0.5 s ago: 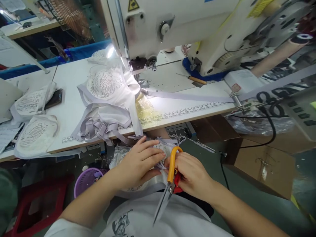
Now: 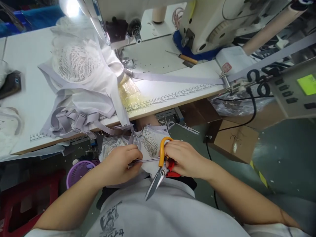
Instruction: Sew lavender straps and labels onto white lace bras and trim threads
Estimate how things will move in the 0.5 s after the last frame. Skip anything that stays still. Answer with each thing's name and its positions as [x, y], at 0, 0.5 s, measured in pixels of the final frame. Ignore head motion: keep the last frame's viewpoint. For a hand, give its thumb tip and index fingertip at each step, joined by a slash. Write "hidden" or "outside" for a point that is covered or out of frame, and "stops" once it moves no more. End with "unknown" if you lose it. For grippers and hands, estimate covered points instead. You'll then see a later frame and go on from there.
red and orange handled scissors: [163, 169] [173, 170]
right hand: [167, 159]/[171, 165] [175, 161]/[176, 166]

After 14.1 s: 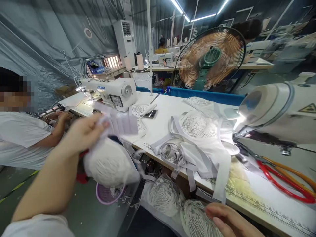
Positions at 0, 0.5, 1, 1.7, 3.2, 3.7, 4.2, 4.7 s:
white lace bra with lavender straps: [111, 155] [130, 111] [125, 110] [130, 112] stops
white lace bra with lavender straps: [200, 135] [200, 135] [202, 132] [209, 133] [127, 213] outside outside [162, 192]
left hand: [108, 124]/[105, 128] [133, 102]/[131, 98] [141, 115]/[140, 108] unknown

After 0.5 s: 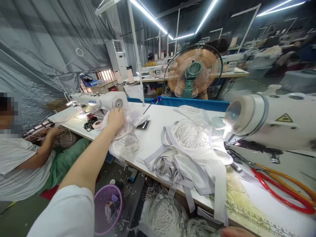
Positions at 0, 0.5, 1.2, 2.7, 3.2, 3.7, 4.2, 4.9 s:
white lace bra with lavender straps: [194, 145] [195, 145] [201, 147] outside outside outside [161, 220] outside
left hand: [125, 116]/[122, 112] [133, 129]/[132, 122] unknown

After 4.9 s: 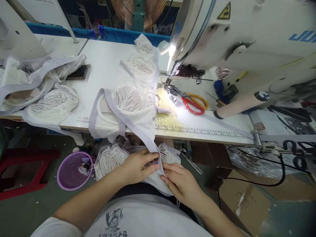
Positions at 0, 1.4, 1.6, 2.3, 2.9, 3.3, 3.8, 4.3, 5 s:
red and orange handled scissors: [190, 101] hidden [184, 174] [170, 174] [171, 174] [170, 173] [171, 166] [169, 176] [176, 191]
white lace bra with lavender straps: [153, 176] [137, 189] [137, 190] [132, 191] [133, 193] [132, 195] [131, 189] [153, 195] [157, 195]
left hand: [159, 167]/[162, 158] [145, 178]/[143, 156] [145, 180]/[141, 155] [142, 185]/[146, 159] [142, 187]/[145, 158] [142, 186]/[145, 159] [142, 181]/[141, 155] [146, 199]/[162, 200] [157, 184]/[150, 182]

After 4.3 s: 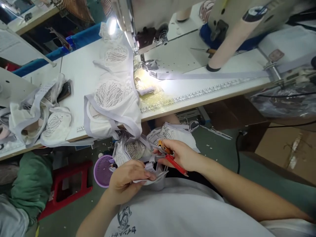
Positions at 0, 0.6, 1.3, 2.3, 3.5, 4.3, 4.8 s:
red and orange handled scissors: [167, 153] [175, 165] [179, 171] [170, 158] [166, 163] [169, 156] [178, 150]
white lace bra with lavender straps: [151, 174] [157, 174] [155, 173] [153, 171] [147, 165] [154, 167] [160, 166]
left hand: [143, 179]/[152, 177] [154, 164]/[148, 164] [156, 161]/[150, 164] [152, 160]/[152, 166] [140, 154]/[140, 161] [146, 157]/[145, 152] [159, 161]/[161, 160]
right hand: [157, 165]/[163, 157] [164, 168]/[168, 165] [166, 165]/[169, 169] [156, 164]/[162, 162] [164, 162]/[163, 160] [163, 163]/[169, 160] [169, 156]/[171, 156]

